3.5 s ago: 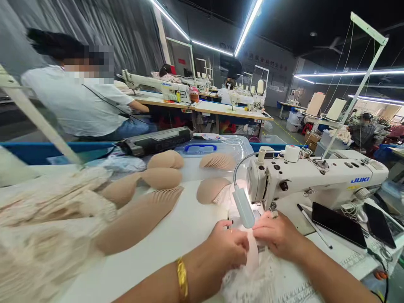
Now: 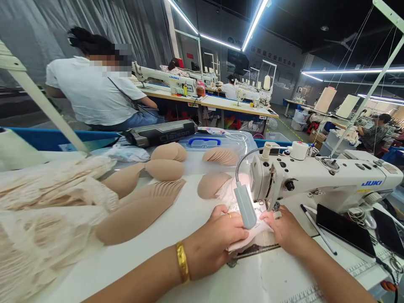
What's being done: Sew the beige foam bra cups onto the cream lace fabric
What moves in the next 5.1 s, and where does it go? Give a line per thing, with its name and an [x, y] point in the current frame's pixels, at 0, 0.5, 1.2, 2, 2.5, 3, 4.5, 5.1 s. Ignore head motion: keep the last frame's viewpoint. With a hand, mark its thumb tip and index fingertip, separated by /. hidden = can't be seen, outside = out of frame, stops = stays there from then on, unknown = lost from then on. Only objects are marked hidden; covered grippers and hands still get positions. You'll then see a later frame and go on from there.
beige foam bra cup with cream lace attached: [246, 223] [244, 216] [245, 216] [244, 216] [244, 219] [243, 216] [210, 221] [227, 222]
right hand: [268, 219]/[263, 230] [261, 226]/[256, 228] [269, 218]/[263, 220] [269, 219]/[262, 220] [266, 228]/[258, 231] [263, 232]/[257, 241] [264, 226]/[258, 227] [263, 225]/[257, 225]

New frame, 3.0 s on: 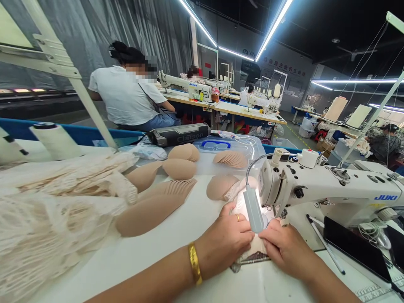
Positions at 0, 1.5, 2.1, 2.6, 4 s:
beige foam bra cup with cream lace attached: [249, 221] [217, 223] [233, 225] [235, 220] outside
left hand: [249, 237]/[250, 244] [222, 242]/[234, 248] [249, 234]/[259, 239] [243, 220]/[248, 224] unknown
right hand: [268, 239]/[262, 247] [269, 232]/[263, 234] [269, 231]/[262, 231] [271, 230]/[264, 234] outside

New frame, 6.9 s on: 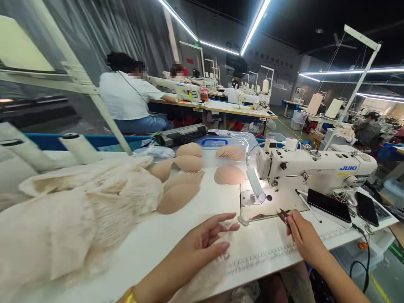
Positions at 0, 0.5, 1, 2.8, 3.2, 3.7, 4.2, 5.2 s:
black thread snips: [284, 217] [239, 240] [297, 218] [297, 218] [297, 218] [297, 218] [297, 218] hidden
cream lace piece: [208, 269] [211, 271] [225, 222] [239, 238] [242, 242] [240, 270] [229, 202] [250, 213]
beige foam bra cup: hidden hidden hidden [177, 187] [238, 215] [223, 260] [228, 196] [248, 211]
left hand: [229, 240]/[232, 218] [235, 255]/[241, 217] [222, 236]/[222, 224] [191, 199]/[191, 199] [224, 217]/[231, 234] [249, 254]/[257, 221] [210, 202]/[209, 210] [244, 213]/[248, 219]
right hand: [287, 219]/[283, 224] [243, 238]/[245, 244] [277, 222]/[274, 212] [251, 208]/[253, 216] [257, 202]/[251, 215] [242, 238]/[239, 242] [254, 204]/[241, 206] [262, 215]/[253, 222]

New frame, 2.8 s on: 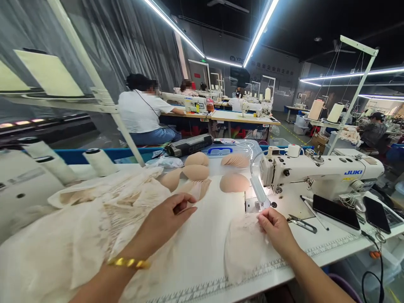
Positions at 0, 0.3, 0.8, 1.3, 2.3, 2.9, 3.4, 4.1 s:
cream lace piece: [246, 246] [249, 250] [247, 279] [235, 209] [256, 219] [259, 217] [258, 215] [256, 217]
beige foam bra cup: [187, 195] [244, 222] [230, 268] [234, 204] [255, 218] [257, 214] [256, 209] [253, 207]
left hand: [200, 207]/[199, 206] [231, 224]/[238, 241] [256, 262]/[263, 228] [217, 210]/[217, 218] [251, 220]/[254, 226] [254, 218]/[255, 226] [255, 208]/[258, 214] [255, 206]/[255, 212]
right hand: [257, 215]/[259, 223] [263, 209]/[257, 222] [249, 246]/[245, 250] [260, 210]/[247, 213] [268, 222]/[260, 229] [268, 219]/[261, 223] [269, 214]/[264, 217] [270, 213]/[263, 216]

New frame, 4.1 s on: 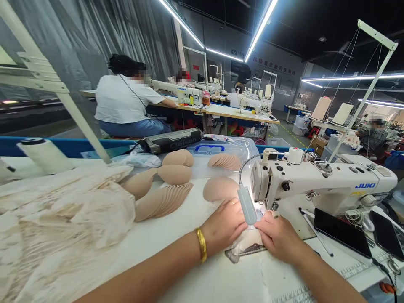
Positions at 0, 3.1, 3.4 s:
cream lace piece: [246, 236] [220, 265] [245, 267]
beige foam bra cup: [244, 222] [235, 281] [248, 252]
left hand: [246, 221]/[246, 228] outside/[245, 296] [225, 289]/outside
right hand: [264, 230]/[255, 234] [254, 300]/[261, 244] [258, 241]/[255, 254]

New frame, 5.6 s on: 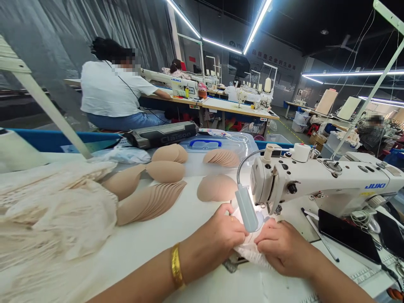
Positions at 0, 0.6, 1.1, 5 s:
cream lace piece: [250, 244] [253, 235] [252, 228] [248, 215]
beige foam bra cup: [247, 236] [248, 227] [246, 219] [243, 209]
right hand: [265, 248]/[263, 259] [273, 233]/[265, 235] [275, 228]/[268, 232] [267, 238]/[260, 245]

